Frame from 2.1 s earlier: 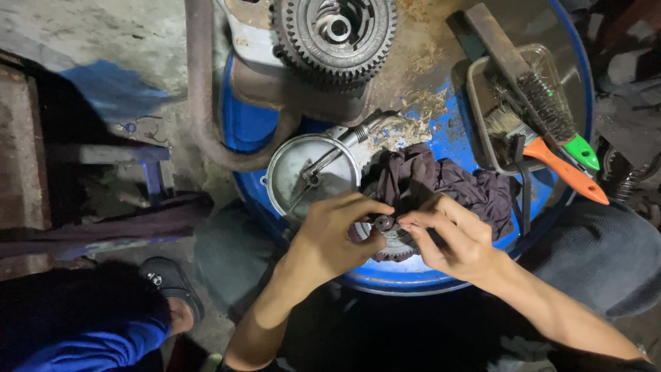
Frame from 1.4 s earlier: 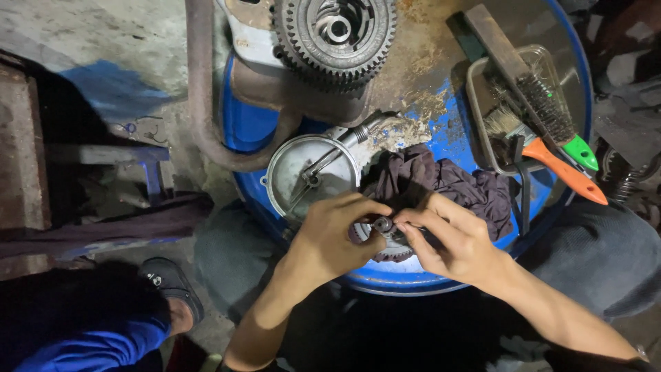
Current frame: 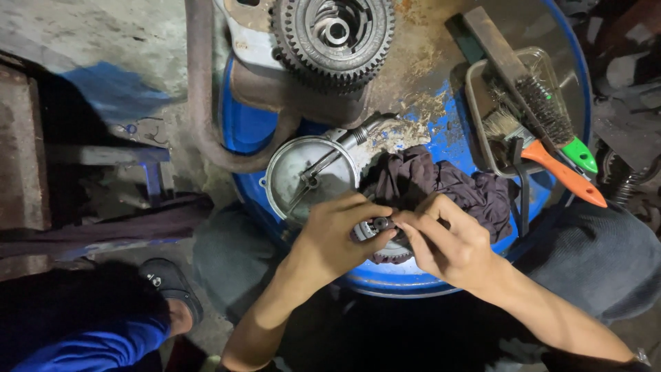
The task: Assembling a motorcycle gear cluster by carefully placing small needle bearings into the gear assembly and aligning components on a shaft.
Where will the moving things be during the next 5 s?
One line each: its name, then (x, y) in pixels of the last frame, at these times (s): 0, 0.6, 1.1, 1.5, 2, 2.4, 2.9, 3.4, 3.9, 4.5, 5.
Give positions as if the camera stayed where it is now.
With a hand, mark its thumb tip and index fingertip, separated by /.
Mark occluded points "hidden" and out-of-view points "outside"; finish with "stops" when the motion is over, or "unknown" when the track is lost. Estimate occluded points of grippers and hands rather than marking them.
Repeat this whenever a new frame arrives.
tiny metal needle piece: hidden hidden (413, 199) (404, 220) hidden hidden hidden hidden hidden (418, 226) (413, 225)
left hand: (389, 226)/(390, 214) (399, 220)/(394, 211) (405, 233)/(402, 211) (405, 231)/(386, 212) (411, 243)/(398, 227) (415, 240)/(403, 221) (417, 240)/(402, 222) (418, 242)/(402, 223) (420, 243)/(405, 225) stops
right hand: (405, 220)/(401, 224) (409, 223)/(402, 222) (417, 196)/(418, 196) (406, 218)/(407, 216) (408, 218)/(409, 223) (419, 218)/(418, 228) (418, 225)/(417, 235) (416, 226)/(417, 236) (412, 229)/(415, 233) (421, 219)/(424, 223) (420, 224)/(417, 222)

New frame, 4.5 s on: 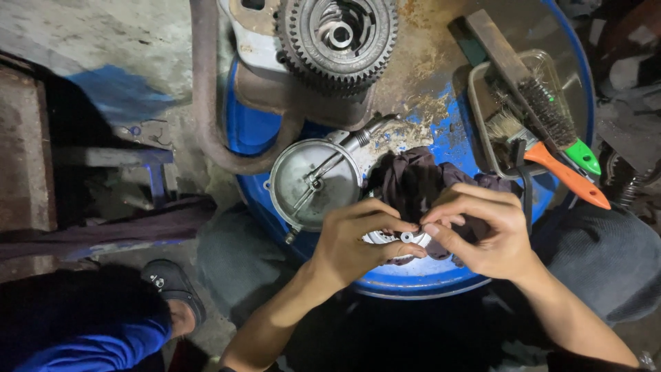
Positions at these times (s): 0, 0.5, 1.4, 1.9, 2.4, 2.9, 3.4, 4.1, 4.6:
left hand: (422, 246)/(412, 227) (421, 248)/(412, 226) (415, 252)/(405, 214) (411, 264)/(417, 229) (407, 242)/(416, 224) (401, 235)/(415, 221) (398, 250)/(414, 224) (403, 251)/(425, 213) (406, 255)/(418, 201)
right hand: (423, 221)/(426, 225) (422, 225)/(419, 223) (422, 257)/(412, 236) (422, 252)/(408, 241) (421, 243)/(418, 235) (413, 261)/(414, 253) (416, 241)/(404, 246) (408, 248)/(409, 240) (410, 238)/(402, 239)

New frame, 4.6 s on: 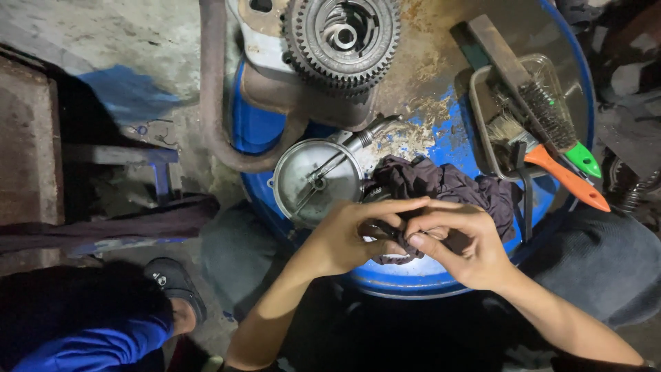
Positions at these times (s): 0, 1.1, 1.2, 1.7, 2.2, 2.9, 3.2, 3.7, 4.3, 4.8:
steel gear shaft with large gear: (396, 238) (404, 233) (404, 234) (403, 226) (403, 210) (413, 175) (415, 161) (423, 142) (422, 163) (425, 166)
tiny metal needle piece: hidden (452, 168) (449, 168) hidden hidden hidden hidden hidden (452, 176) (469, 155)
left hand: (406, 251)/(418, 198) (396, 249)/(404, 218) (396, 248)/(404, 219) (404, 241)/(406, 205) (410, 219)/(408, 194) (432, 167)/(409, 149) (433, 145)/(422, 106) (444, 167)/(414, 91) (444, 194)/(444, 163) (440, 195)/(446, 169)
right hand: (409, 234)/(401, 235) (455, 177)/(447, 162) (452, 178)/(445, 161) (449, 175)/(439, 202) (450, 175)/(492, 175) (479, 192)/(476, 182) (450, 207)/(485, 193) (461, 165)/(504, 169) (460, 181)/(505, 181) (476, 158)/(516, 169)

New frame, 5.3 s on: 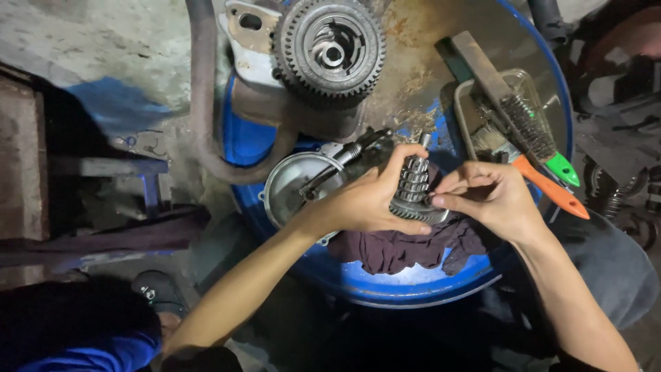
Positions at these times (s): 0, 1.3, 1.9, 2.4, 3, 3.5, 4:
tiny metal needle piece: (430, 197) hidden hidden hidden hidden hidden (459, 172)
right hand: (434, 203)/(466, 202) (427, 189)/(468, 201) (432, 206)/(459, 205) (494, 154)/(483, 165) (493, 152)/(496, 153) (477, 154)/(479, 152) (465, 173)/(460, 178)

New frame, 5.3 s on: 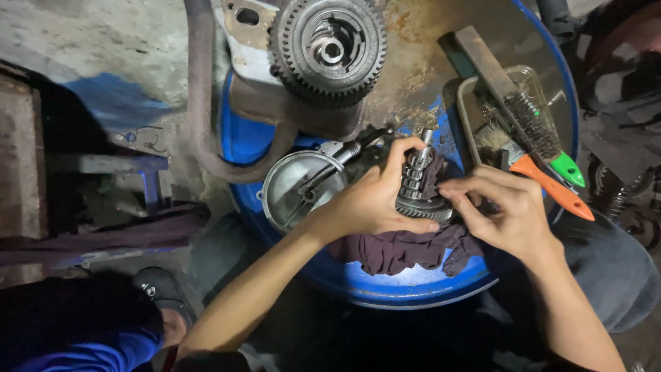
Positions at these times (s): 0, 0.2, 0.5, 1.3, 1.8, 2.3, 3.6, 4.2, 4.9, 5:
tiny metal needle piece: (437, 187) (438, 177) (439, 180) hidden hidden hidden (438, 177) (440, 174) (442, 170) (442, 168)
right hand: (448, 192)/(443, 189) (448, 182)/(446, 178) (450, 186)/(449, 180) (442, 190)/(440, 185) (440, 195)/(434, 181) (438, 194)/(431, 181) (449, 183)/(446, 179) (443, 181)/(440, 183) (453, 175)/(451, 169) (453, 173)/(453, 168)

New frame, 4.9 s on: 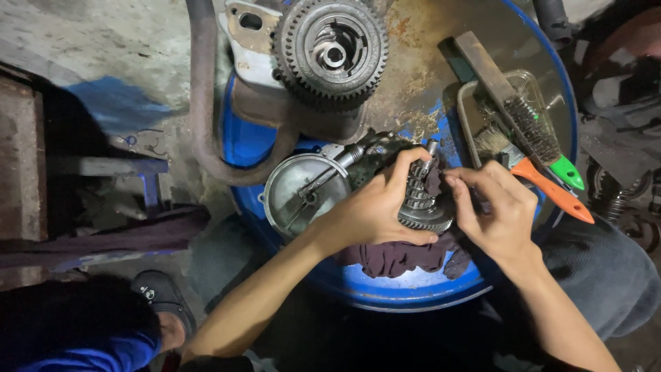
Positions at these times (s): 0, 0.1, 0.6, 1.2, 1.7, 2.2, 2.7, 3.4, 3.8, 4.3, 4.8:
steel gear shaft with large gear: (421, 199) (421, 200) (420, 201) (420, 198) (421, 200) (419, 201) (423, 204) (437, 209) stops
tiny metal needle piece: (443, 173) (442, 171) (441, 172) (449, 170) (442, 172) (440, 178) (448, 180) (449, 182) (450, 178) (462, 165) hidden
left hand: (436, 239)/(430, 164) (434, 241)/(430, 165) (433, 242)/(429, 165) (433, 240)/(428, 165) (434, 247)/(432, 159) (437, 248)/(436, 155) (437, 251)/(433, 163) (452, 244)/(438, 162) (453, 242)/(439, 153) (450, 245)/(435, 156) (451, 243)/(433, 156)
right hand: (453, 178)/(451, 172) (454, 176)/(453, 171) (452, 175)/(450, 171) (461, 171)/(460, 170) (450, 174)/(447, 173) (446, 178)/(444, 177) (457, 181)/(453, 181) (458, 185)/(457, 181) (461, 182)/(457, 177) (474, 164)/(468, 167) (460, 178)/(457, 169)

